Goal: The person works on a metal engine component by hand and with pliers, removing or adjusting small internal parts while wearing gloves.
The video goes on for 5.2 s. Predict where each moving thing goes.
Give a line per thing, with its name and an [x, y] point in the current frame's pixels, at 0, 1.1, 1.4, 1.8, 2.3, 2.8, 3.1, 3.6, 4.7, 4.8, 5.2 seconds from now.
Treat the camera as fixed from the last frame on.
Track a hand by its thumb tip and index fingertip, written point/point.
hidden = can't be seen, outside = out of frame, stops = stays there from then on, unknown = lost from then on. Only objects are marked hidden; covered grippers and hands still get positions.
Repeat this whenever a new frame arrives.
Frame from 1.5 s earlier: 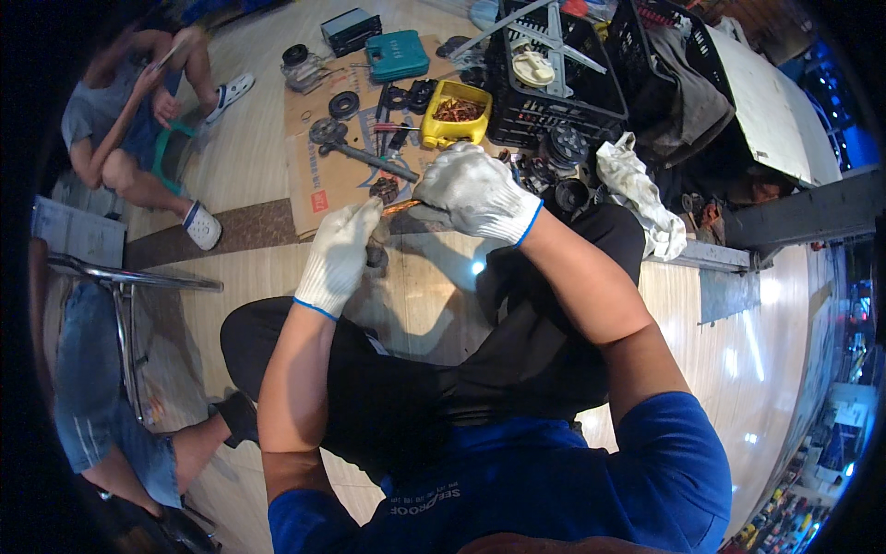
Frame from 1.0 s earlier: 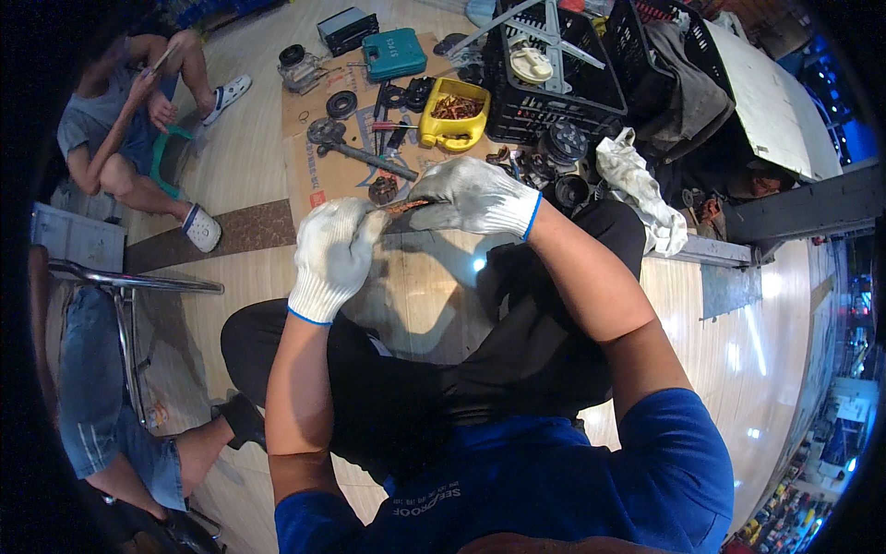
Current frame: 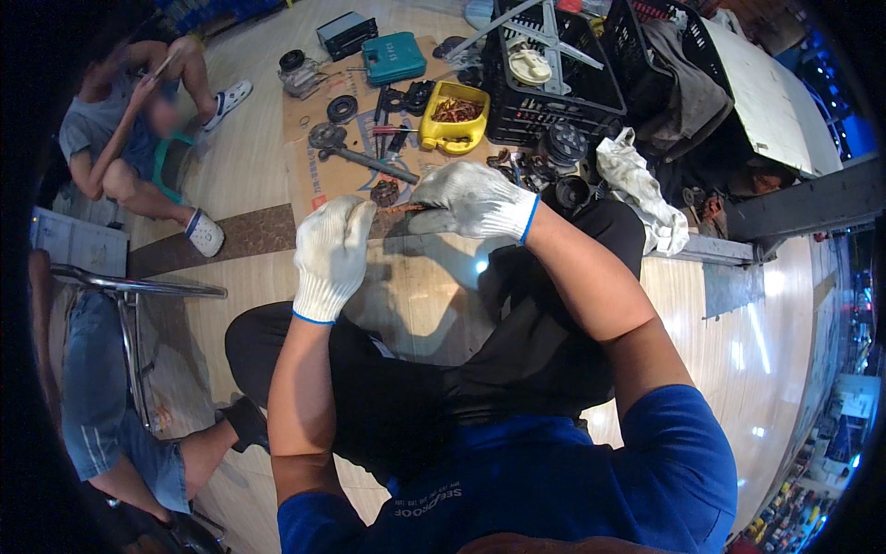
left hand: [364, 208]/[361, 204] [363, 208]/[365, 217] [371, 214]/[370, 190] [381, 223]/[378, 201] [379, 223]/[372, 215] [378, 220]/[373, 209] [374, 219]/[368, 219] [380, 216]/[375, 213] [378, 212]/[370, 212] [377, 209]/[365, 205] [366, 209]/[364, 225]
right hand: [416, 228]/[415, 203] [412, 219]/[428, 200] [418, 224]/[426, 206] [423, 235]/[416, 214] [426, 224]/[427, 208] [422, 226]/[425, 207] [418, 228]/[425, 205] [428, 217]/[438, 203] [427, 213]/[442, 197] [426, 215]/[442, 197] [432, 219]/[425, 194]

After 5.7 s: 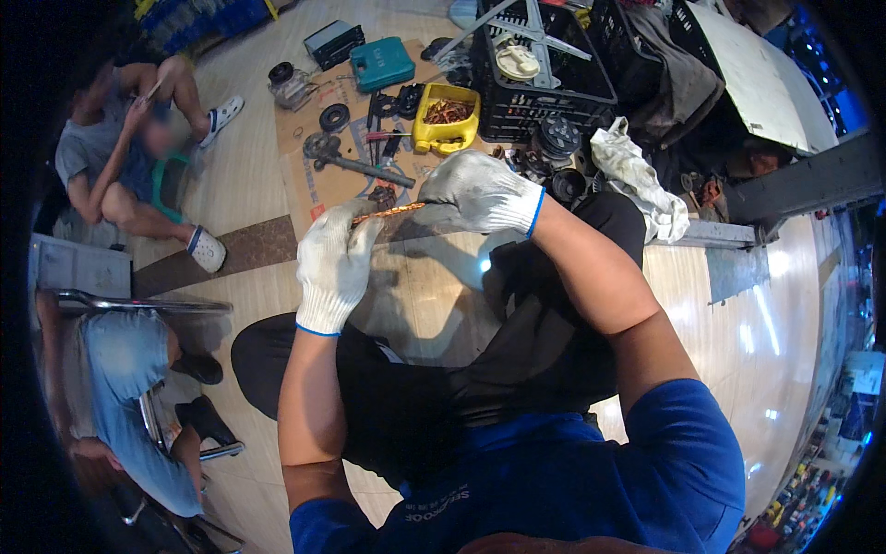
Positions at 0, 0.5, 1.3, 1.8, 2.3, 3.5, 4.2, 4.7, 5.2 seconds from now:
left hand: [367, 220]/[362, 205] [358, 217]/[360, 225] [361, 217]/[354, 213] [359, 219]/[351, 209] [360, 221]/[353, 220] [355, 209]/[362, 225] [362, 220]/[356, 219] [350, 206]/[364, 224] [354, 206]/[366, 219]
right hand: [422, 221]/[435, 205] [439, 206]/[423, 199] [420, 223]/[419, 201] [419, 226]/[421, 206] [425, 226]/[418, 206] [436, 203]/[425, 191] [424, 211]/[425, 199] [427, 182]/[418, 165] [427, 201]/[411, 184]

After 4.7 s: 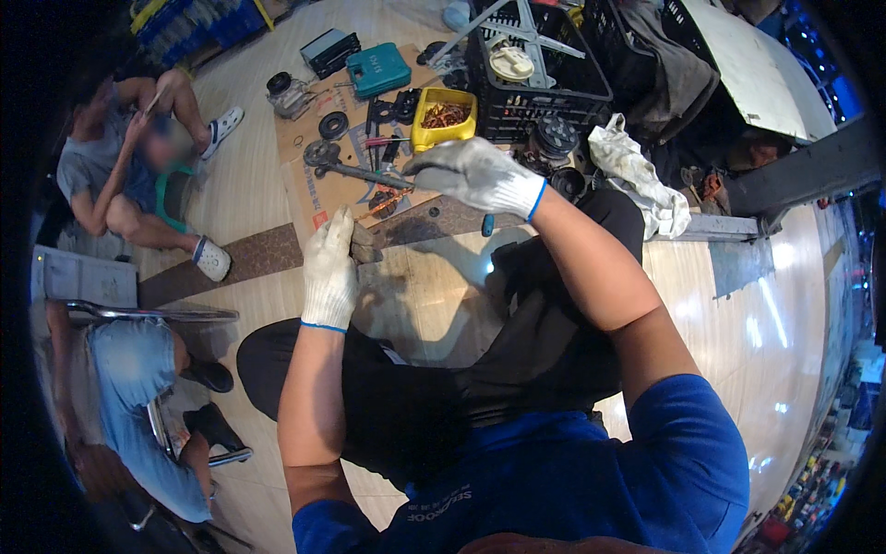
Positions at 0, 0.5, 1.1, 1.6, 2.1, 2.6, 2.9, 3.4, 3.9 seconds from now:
twisted copper wire bundle: [383, 205] [388, 209] [371, 218] [375, 234] [360, 236] [351, 216] [348, 210] [348, 212] [354, 205]
left hand: [348, 211]/[362, 229] [351, 211]/[364, 223] [357, 224]/[345, 212] [348, 233]/[342, 214] [338, 228]/[328, 218] [323, 214]/[320, 215] [316, 217]/[319, 205] [319, 221]/[316, 202] [322, 205]/[333, 208]
right hand: [422, 185]/[413, 169] [423, 204]/[406, 188] [414, 220]/[419, 205] [411, 251]/[423, 240] [387, 248]/[391, 238] [387, 225]/[402, 214] [402, 217]/[407, 207] [384, 217]/[396, 201] [392, 209]/[401, 193]

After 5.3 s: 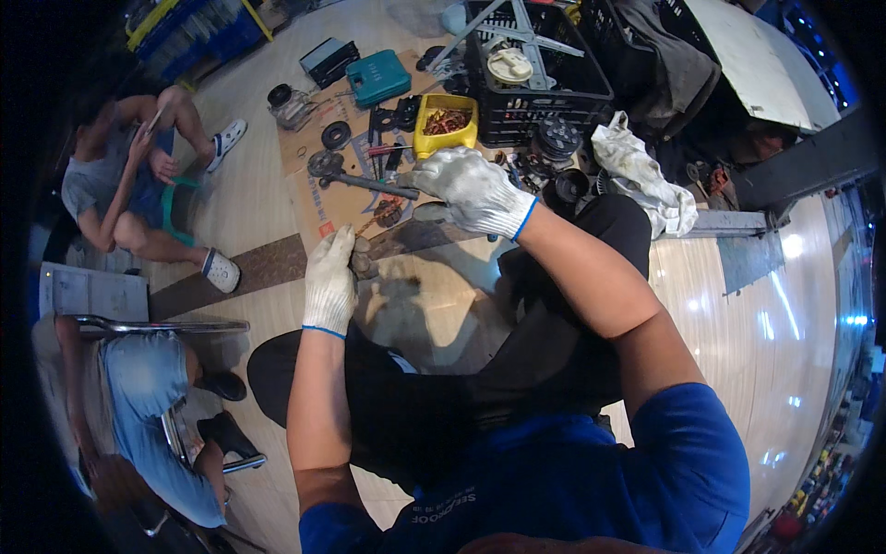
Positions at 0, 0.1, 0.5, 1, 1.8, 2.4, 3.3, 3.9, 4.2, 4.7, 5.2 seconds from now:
twisted copper wire bundle: [379, 216] [385, 213] [395, 219] [393, 223] [394, 216] [391, 220] [392, 210] [390, 227] [388, 227] [395, 212] [397, 195]
left hand: [347, 225]/[358, 235] [352, 225]/[363, 232] [367, 229]/[376, 229] [367, 232]/[378, 234] [369, 228]/[386, 223] [360, 229]/[378, 224] [371, 227]/[371, 228] [391, 231]/[406, 239] [388, 229]/[396, 233] [380, 230]/[379, 231] [343, 217]/[368, 216]
right hand: [423, 204]/[413, 179] [415, 218]/[405, 188] [423, 214]/[414, 196] [417, 224]/[420, 204] [421, 210]/[416, 195] [417, 216]/[411, 201] [413, 207]/[406, 191] [401, 229]/[393, 220] [395, 226]/[393, 223] [414, 199]/[410, 189] [422, 165]/[426, 167]

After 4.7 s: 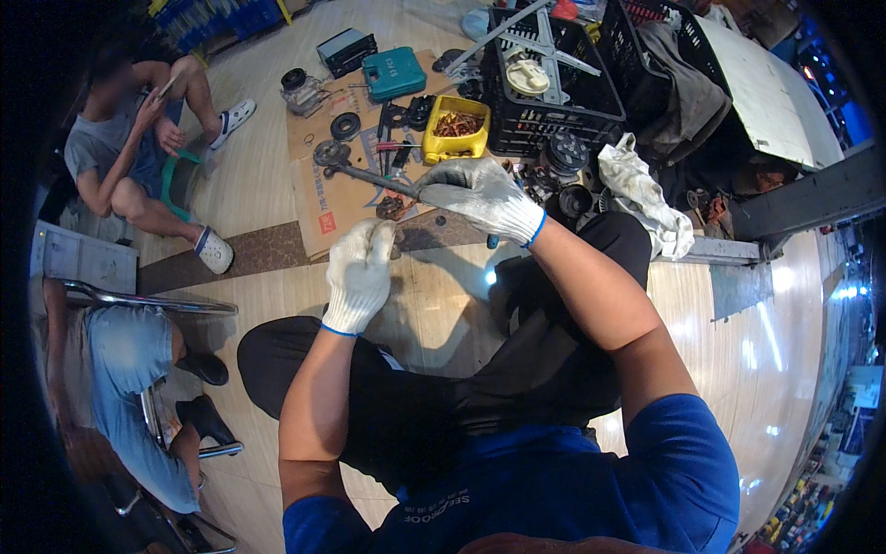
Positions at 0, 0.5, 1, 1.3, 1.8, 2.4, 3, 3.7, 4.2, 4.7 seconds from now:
twisted copper wire bundle: [406, 211] [408, 194] [404, 203] [403, 204] [394, 214] [385, 205] [386, 217] [391, 219] stops
left hand: [388, 227]/[385, 229] [351, 211]/[375, 212] [364, 211]/[387, 218] [368, 214]/[396, 227] [370, 223]/[380, 238] [366, 215]/[364, 225] [363, 221]/[352, 219] [372, 227]/[361, 224] [372, 229]/[362, 226] [378, 237]/[362, 233]
right hand: [428, 199]/[423, 189] [438, 167]/[440, 169] [434, 177]/[435, 180] [434, 176]/[438, 178] [424, 196]/[421, 190] [417, 197]/[421, 191] [411, 218]/[416, 201] [416, 220]/[421, 202] stops

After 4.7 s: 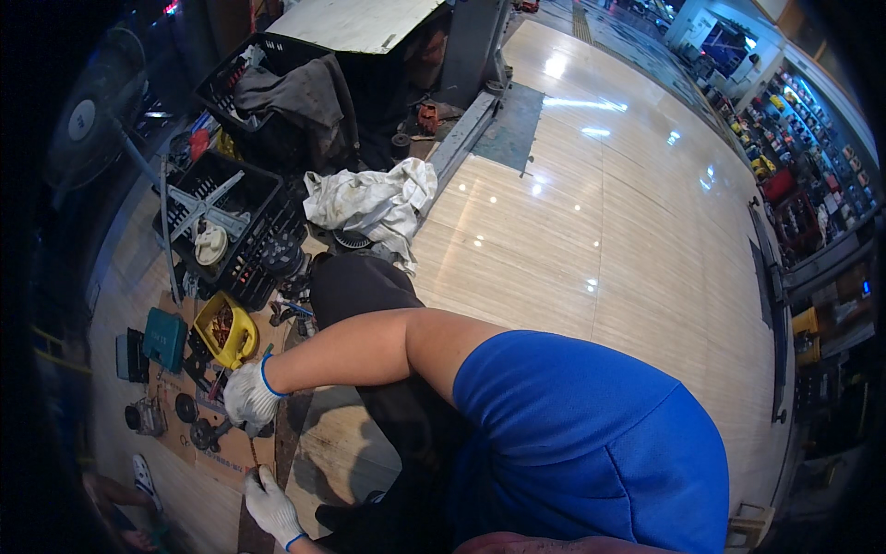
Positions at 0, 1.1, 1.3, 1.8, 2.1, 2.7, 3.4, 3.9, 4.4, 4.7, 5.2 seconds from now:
twisted copper wire bundle: [253, 452] [259, 451] [258, 452] [249, 454] [249, 449] [250, 456] [248, 455] [245, 454] [245, 460] [248, 453] [248, 404]
left hand: [261, 468]/[256, 473] [267, 466]/[264, 471] [266, 467]/[263, 472] [255, 469]/[254, 470] [252, 469]/[248, 471] [252, 469]/[248, 472] [248, 471]/[244, 471] [247, 470]/[243, 472] [247, 473]/[243, 473] [251, 469]/[249, 470] [234, 481]/[222, 483]
right hand: [255, 435]/[250, 419] [259, 435]/[255, 420] [259, 436]/[254, 421] [251, 437]/[246, 423] [251, 435]/[245, 420] [255, 442]/[249, 425] [255, 448]/[248, 430] [252, 439]/[248, 422] [248, 444]/[247, 424] [250, 436]/[247, 422] [254, 391]/[258, 378]

